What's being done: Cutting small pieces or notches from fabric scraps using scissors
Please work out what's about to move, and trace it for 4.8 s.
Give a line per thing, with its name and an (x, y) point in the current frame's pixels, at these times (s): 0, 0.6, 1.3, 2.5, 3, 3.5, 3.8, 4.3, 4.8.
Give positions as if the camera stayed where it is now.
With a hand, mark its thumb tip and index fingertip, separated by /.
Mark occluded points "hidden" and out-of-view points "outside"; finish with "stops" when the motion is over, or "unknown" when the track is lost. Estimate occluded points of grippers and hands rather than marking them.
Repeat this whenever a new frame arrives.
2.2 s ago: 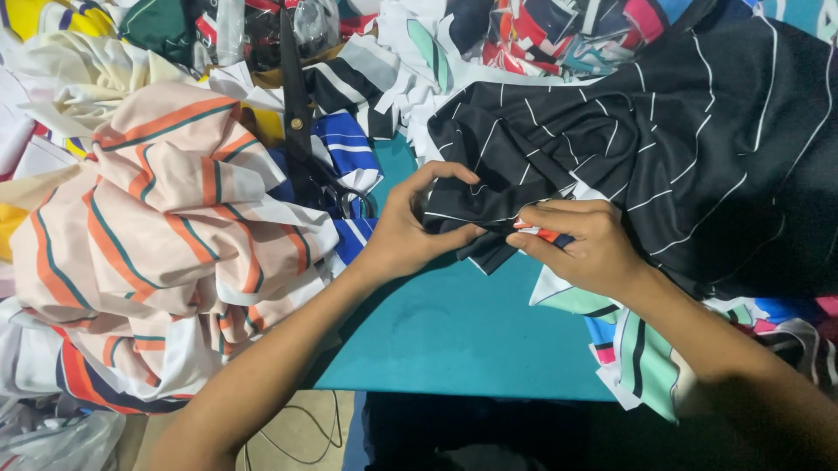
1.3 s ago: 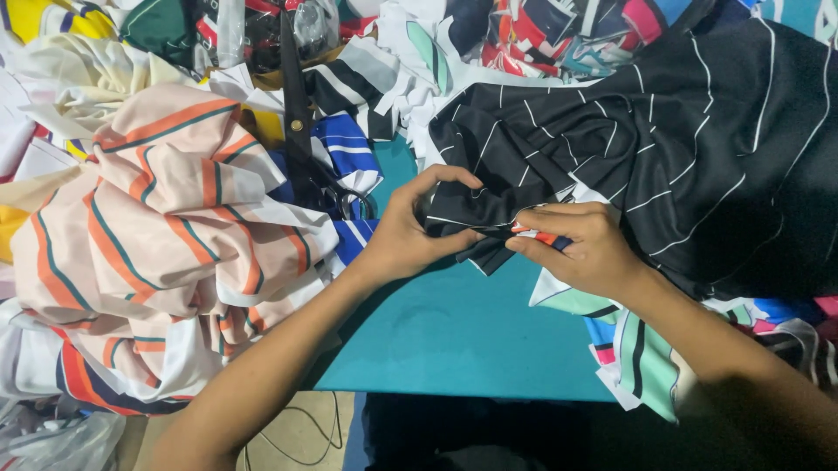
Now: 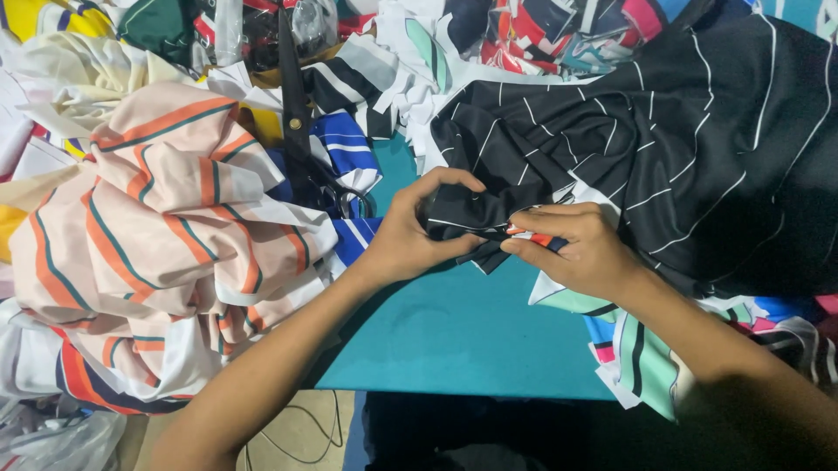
small thread snips with red and navy wrapped handle: (520, 234) (518, 236) (518, 237) (531, 219) (536, 214) (535, 217) (537, 224) (533, 229) (533, 230)
left hand: (481, 238)/(483, 184) (484, 241)/(488, 188) (489, 251)/(494, 197) (469, 211)/(472, 183) (464, 204)/(479, 192) (468, 227)/(485, 198) (470, 234)/(489, 205) (471, 242)/(494, 216) (478, 241)/(500, 218)
right hand: (506, 243)/(501, 225) (505, 246)/(500, 226) (503, 244)/(503, 225) (515, 221)/(517, 219) (521, 217)/(518, 207) (518, 224)/(516, 221) (519, 228)/(538, 253) (517, 229)/(550, 257) (514, 231)/(546, 258)

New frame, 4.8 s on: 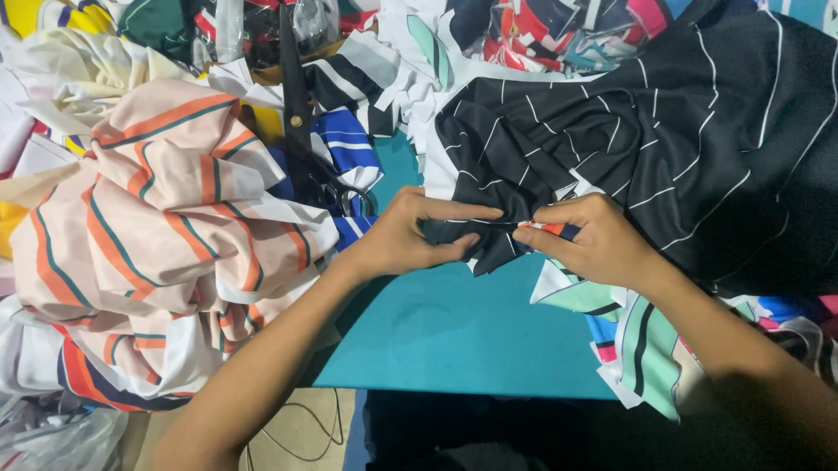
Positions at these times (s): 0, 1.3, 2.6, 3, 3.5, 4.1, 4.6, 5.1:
small thread snips with red and navy wrapped handle: (536, 228) (533, 230) (535, 232) (534, 232) (533, 233) (531, 228) (548, 217) (566, 205)
left hand: (481, 238)/(503, 215) (475, 246)/(499, 219) (480, 249)/(505, 221) (481, 251)/(507, 223) (483, 250)/(507, 225) (481, 244)/(505, 215) (466, 197)/(461, 126) (485, 220)/(484, 165)
right hand: (517, 229)/(549, 255) (517, 233)/(554, 259) (517, 233)/(555, 261) (515, 235)/(542, 264) (511, 236)/(530, 262) (515, 235)/(522, 251) (538, 217)/(529, 227) (527, 211)/(543, 213)

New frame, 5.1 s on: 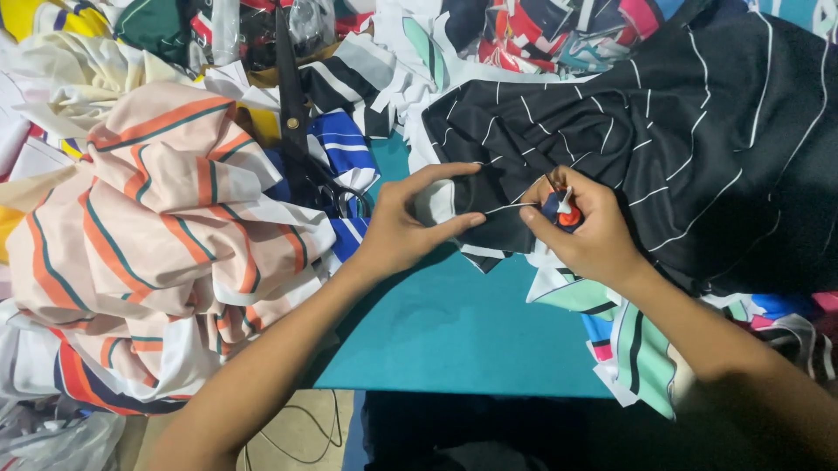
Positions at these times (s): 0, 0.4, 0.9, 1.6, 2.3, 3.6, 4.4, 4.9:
small thread snips with red and navy wrapped handle: (563, 204) (587, 176) (587, 192) (560, 204) (573, 190) (521, 217) stops
left hand: (482, 220)/(480, 165) (464, 194)/(476, 160) (478, 209)/(499, 204) (485, 213)/(497, 205) (472, 198)/(475, 170) (476, 217)/(487, 178) stops
right hand: (524, 211)/(540, 212) (550, 191)/(565, 192) (545, 206)/(564, 207) (525, 214)/(542, 221) (556, 199)/(559, 198) (513, 218)/(507, 212) (512, 224)/(503, 213) (512, 225)/(503, 218)

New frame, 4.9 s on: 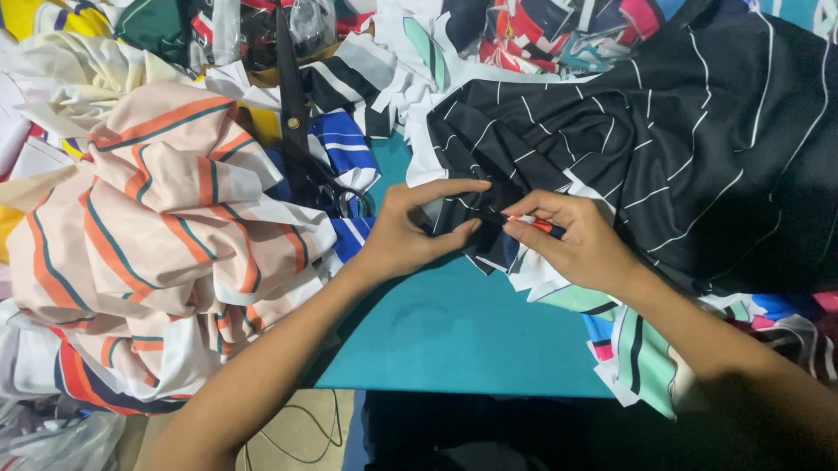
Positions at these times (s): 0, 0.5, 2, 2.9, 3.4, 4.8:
left hand: (479, 223)/(490, 180) (478, 219)/(487, 178) (481, 232)/(489, 180) (488, 237)/(493, 181) (489, 246)/(495, 188) (491, 256)/(502, 197)
right hand: (512, 225)/(503, 218) (514, 223)/(506, 214) (513, 224)/(505, 221) (506, 226)/(501, 225) (504, 227)/(504, 232) (501, 231)/(488, 234)

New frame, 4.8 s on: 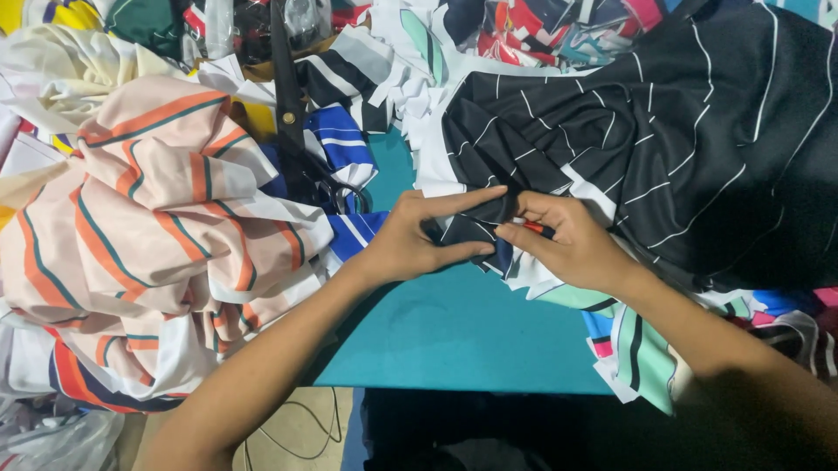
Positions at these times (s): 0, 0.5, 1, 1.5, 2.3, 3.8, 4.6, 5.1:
small thread snips with red and navy wrapped handle: (519, 224) (517, 209) (538, 216) (543, 213) (522, 206) (516, 212) stops
left hand: (490, 252)/(502, 193) (465, 199)/(472, 132) (476, 211)/(486, 146) (472, 203)/(493, 181) (472, 204)/(477, 169) (468, 222)/(484, 189) (472, 225)/(487, 180) (475, 227)/(488, 180)
right hand: (501, 227)/(488, 230) (523, 218)/(513, 214) (497, 230)/(498, 202) (507, 223)/(515, 212) (516, 211)/(506, 205) (521, 216)/(505, 205) stops

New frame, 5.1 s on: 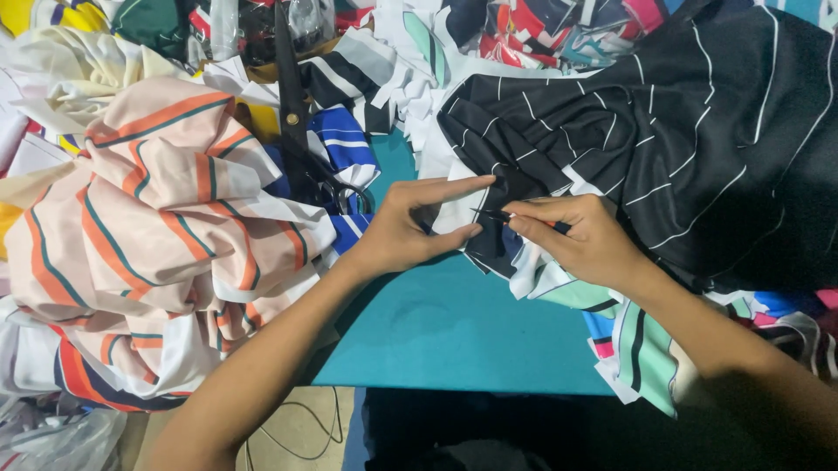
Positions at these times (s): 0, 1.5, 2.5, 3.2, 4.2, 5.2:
small thread snips with red and navy wrapped handle: (515, 218) (511, 221) (509, 222) (509, 224) (502, 217) (571, 181)
left hand: (476, 227)/(489, 181) (484, 234)/(499, 188) (488, 241)/(506, 194) (488, 246)/(508, 196) (484, 238)/(498, 179) (429, 155)/(438, 143)
right hand: (521, 219)/(504, 210) (509, 217)/(504, 235) (509, 223)/(505, 243) (506, 225)/(517, 258) (507, 217)/(495, 226) (543, 181)/(540, 170)

